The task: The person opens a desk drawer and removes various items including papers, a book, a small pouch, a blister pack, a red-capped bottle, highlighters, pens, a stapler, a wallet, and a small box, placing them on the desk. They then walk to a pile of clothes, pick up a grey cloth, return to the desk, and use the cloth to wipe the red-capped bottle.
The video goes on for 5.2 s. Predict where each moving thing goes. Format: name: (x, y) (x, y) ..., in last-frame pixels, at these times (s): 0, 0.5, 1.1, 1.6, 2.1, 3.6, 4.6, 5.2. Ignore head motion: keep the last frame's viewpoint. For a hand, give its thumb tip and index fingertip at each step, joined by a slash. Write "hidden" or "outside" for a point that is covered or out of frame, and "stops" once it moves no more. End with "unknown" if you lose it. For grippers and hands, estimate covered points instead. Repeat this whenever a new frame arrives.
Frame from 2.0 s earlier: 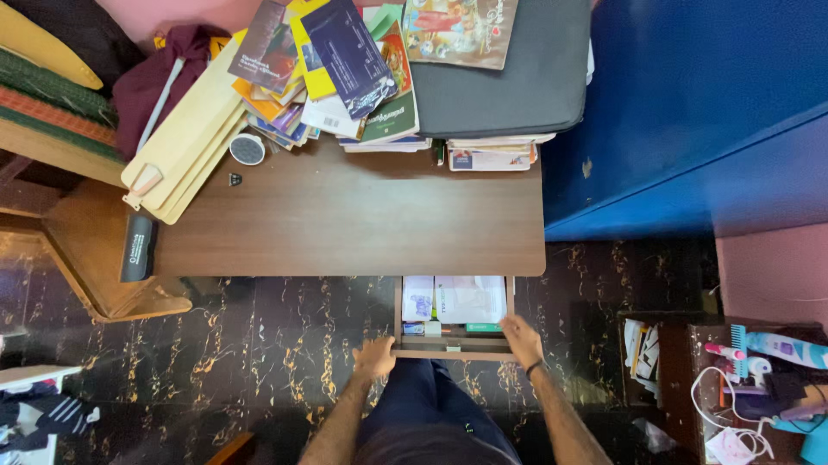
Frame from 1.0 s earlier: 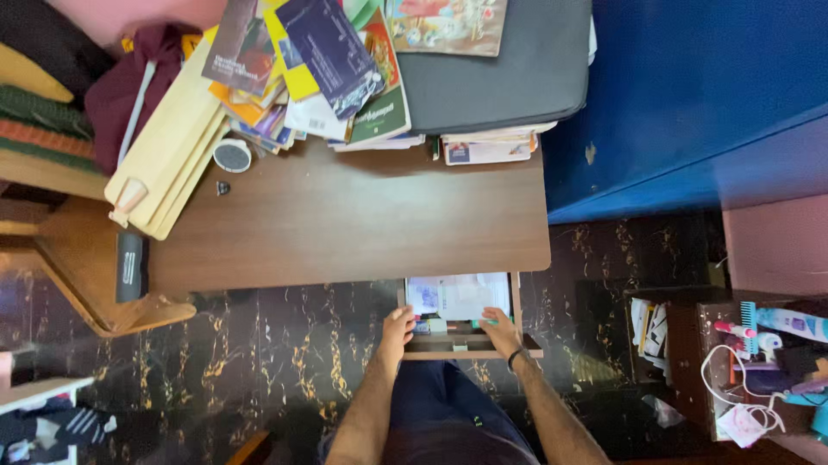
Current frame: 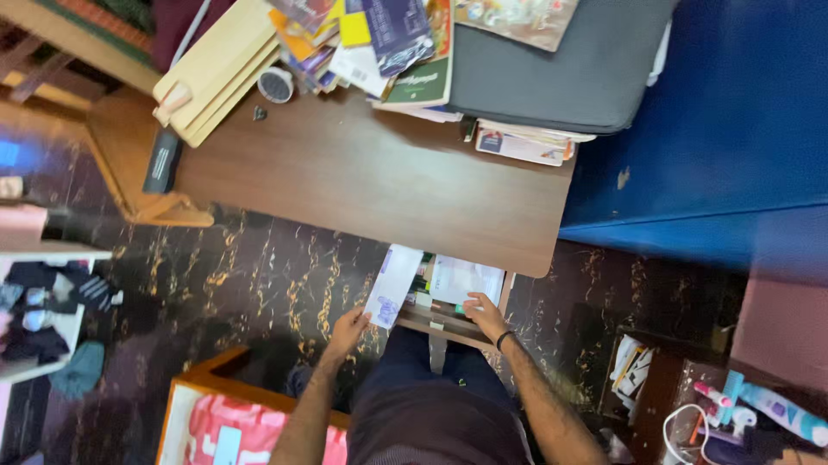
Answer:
narrow lavender-white envelopes: (392, 285) (363, 244) (348, 170) (341, 163) (341, 163) (341, 163) (273, 146) (274, 146)
stack of large white envelopes and papers: (467, 282) (467, 282) (452, 278) (450, 279) (428, 277) (411, 184) (373, 168) (343, 162)
left hand: (373, 310)/(377, 306) (352, 285)/(357, 281) (345, 216)/(344, 219) (332, 232)/(333, 236) (413, 289)/(403, 267) (382, 199)/(373, 181) (287, 192)/(282, 167) (347, 212)/(329, 182)
right hand: (462, 306)/(464, 291) (467, 307)/(468, 298) (456, 297)/(484, 284) (460, 289)/(494, 289) (454, 289)/(461, 291) (445, 238)/(454, 220) (398, 223)/(410, 199) (390, 229)/(400, 216)

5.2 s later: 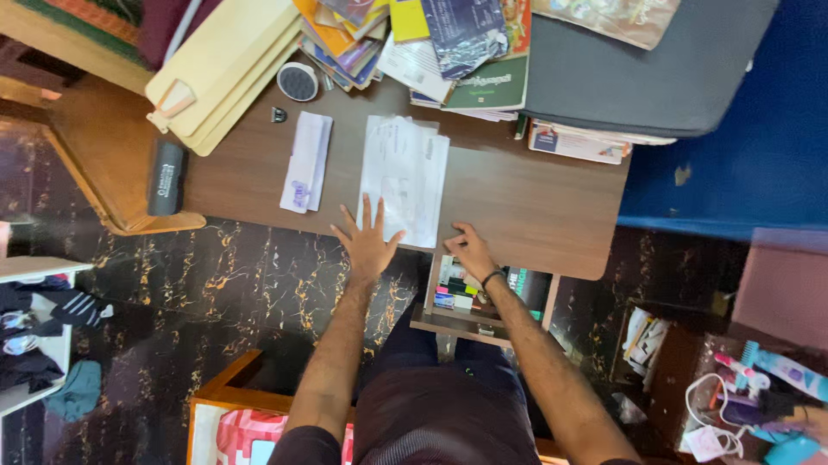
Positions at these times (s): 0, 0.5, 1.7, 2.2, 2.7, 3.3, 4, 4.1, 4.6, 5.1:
stack of large white envelopes and papers: (404, 181) (371, 162) stops
black and green 'Be the Change' box: (528, 288) (528, 288) (545, 298) (543, 312) (550, 333) (591, 227) (600, 220) stops
left hand: (405, 232)/(381, 199) (376, 214)/(352, 184) (548, 308)/(530, 301) (540, 333)/(524, 334) (550, 363)/(518, 345) (586, 257)/(565, 235) (555, 259)/(544, 241) (540, 275)/(531, 261) (507, 300)/(486, 278) (501, 293)/(493, 287)
right hand: (449, 243)/(455, 226) (531, 300)/(535, 291) (548, 331)/(554, 307) (557, 328)/(556, 317) (568, 356)/(563, 335) (588, 275)/(594, 255) (604, 284)/(612, 264) (602, 296)/(603, 280) (554, 322)/(549, 314) (553, 325)/(548, 317)

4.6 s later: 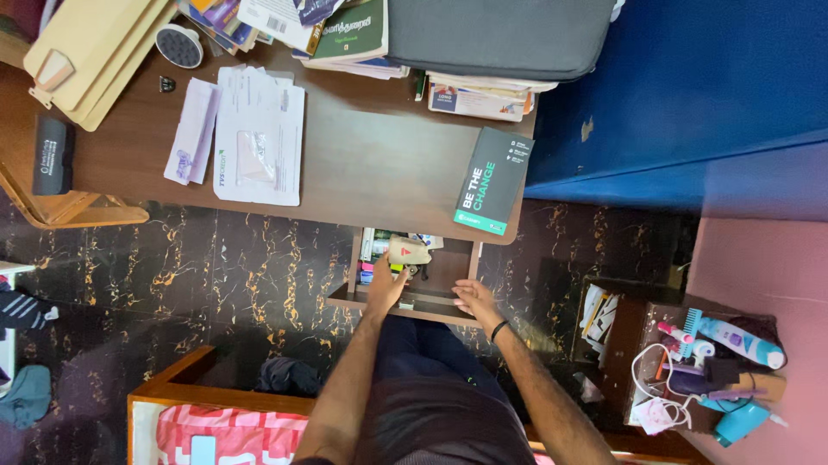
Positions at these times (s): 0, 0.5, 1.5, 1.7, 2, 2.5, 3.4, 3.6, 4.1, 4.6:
small beige drawstring pouch: (409, 251) (406, 252) (407, 237) (414, 202) (422, 186) (434, 150) (442, 145) stops
left hand: (410, 269)/(389, 247) (407, 263)/(402, 257) (383, 244)/(382, 227) (379, 217)/(375, 201) (384, 207)/(382, 189) (390, 187)/(391, 169) (369, 210)/(369, 180) (368, 206)/(368, 187) (370, 271)/(373, 273) (374, 260)/(376, 256)
right hand: (459, 290)/(457, 283) (457, 292)/(457, 286) (425, 247)/(427, 231) (423, 220)/(435, 200) (418, 211)/(441, 189) (424, 177)/(453, 162) (412, 250)/(413, 238) (434, 257)/(439, 246) (426, 237)/(440, 238) (430, 246)/(436, 242)

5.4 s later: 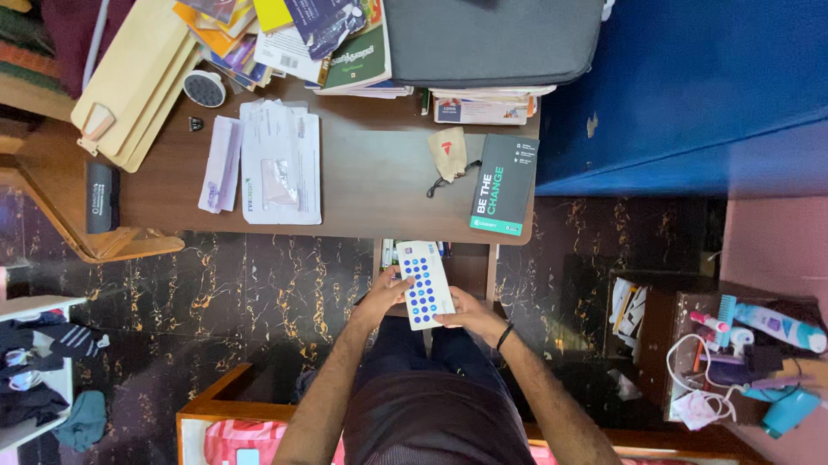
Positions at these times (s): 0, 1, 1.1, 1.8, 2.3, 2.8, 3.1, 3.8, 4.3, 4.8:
white pack with blue dots: (424, 284) (420, 215) (419, 208) (427, 206) stops
small red-capped bottle: (404, 248) (404, 248) (404, 248) (404, 248) (392, 253) (376, 262) (339, 235) (297, 206) stops
left hand: (413, 278)/(413, 271) (407, 220)/(400, 223) (403, 212)/(399, 221) (365, 261)/(365, 270) (336, 286)/(334, 289) (359, 273)/(360, 247) (351, 244)/(349, 223) (313, 223)/(290, 197) (326, 305)/(308, 274) (325, 298)/(311, 267)
right hand: (435, 317)/(435, 295) (439, 255)/(444, 242) (446, 247)/(452, 231) (412, 263)/(419, 241) (395, 267)/(403, 246) (375, 272)/(381, 251) (333, 249)/(337, 216) (405, 276)/(411, 257) (392, 282)/(403, 254) (394, 280)/(403, 257)

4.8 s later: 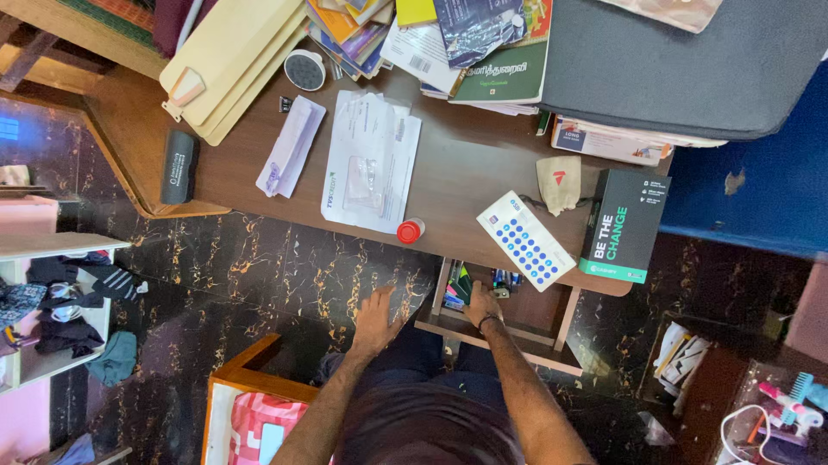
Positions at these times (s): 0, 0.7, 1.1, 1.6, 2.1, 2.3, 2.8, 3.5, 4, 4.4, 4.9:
bunch of pink and yellow highlighters: (459, 289) (458, 294) (459, 299) (469, 294) (450, 257) (444, 243) (455, 222) stops
small blue and white eraser box: (454, 302) (454, 302) (454, 302) (454, 302) (454, 302) (454, 302) (454, 302) (454, 302) (461, 306) (472, 294) (488, 245)
left hand: (401, 321)/(392, 285) (408, 314)/(400, 282) (407, 314)/(405, 285) (465, 307)/(464, 296) (443, 270)/(442, 258) (441, 263)/(437, 250) (451, 239)/(439, 213) (440, 309)/(431, 279) (433, 311)/(425, 284) (434, 311)/(428, 283) (453, 276)/(449, 252)
right hand: (463, 307)/(476, 285) (462, 306)/(465, 273) (459, 310)/(461, 295) (465, 317)/(473, 305) (462, 279)/(464, 260) (450, 256)/(456, 233) (470, 267)/(475, 249) (467, 313)/(472, 294) (460, 312)/(468, 301) (478, 298)/(482, 292) (493, 260)/(496, 252)

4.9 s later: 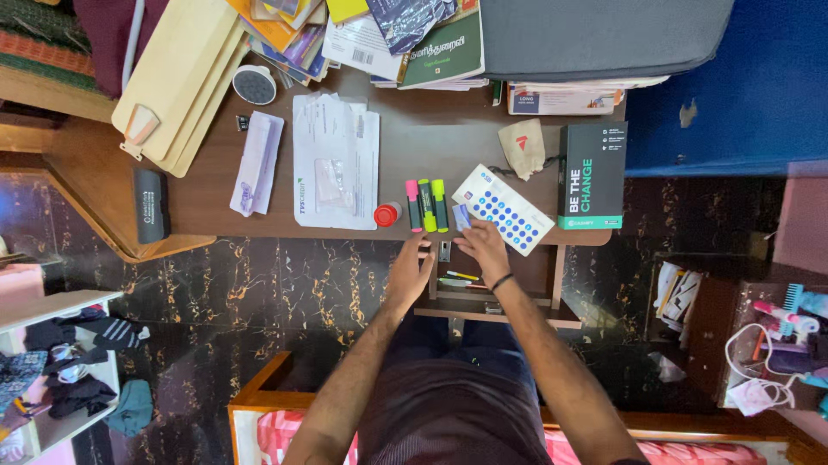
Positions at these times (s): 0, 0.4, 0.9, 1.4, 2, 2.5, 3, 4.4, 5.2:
bunch of pencils and pens with a white slip: (461, 279) (461, 279) (454, 278) (459, 275) (469, 179) (426, 150) (411, 147) stops
bunch of blue and white pens: (491, 248) (491, 248) (491, 248) (491, 248) (491, 248) (491, 248) (491, 248) (480, 251) (498, 287)
left hand: (433, 254)/(424, 232) (427, 267)/(422, 254) (425, 287)/(419, 272) (430, 280)/(426, 268) (440, 234)/(438, 222) (413, 254)/(410, 242) (416, 251)/(413, 240) (436, 293)/(432, 284) (510, 291)/(507, 284)
right hand: (468, 231)/(470, 222) (459, 268)/(460, 260) (449, 287)/(457, 273) (454, 278)/(461, 272) (462, 192)/(471, 174) (435, 160)/(440, 133) (462, 173)/(467, 155) (482, 236)/(486, 235) (505, 317)/(494, 294)

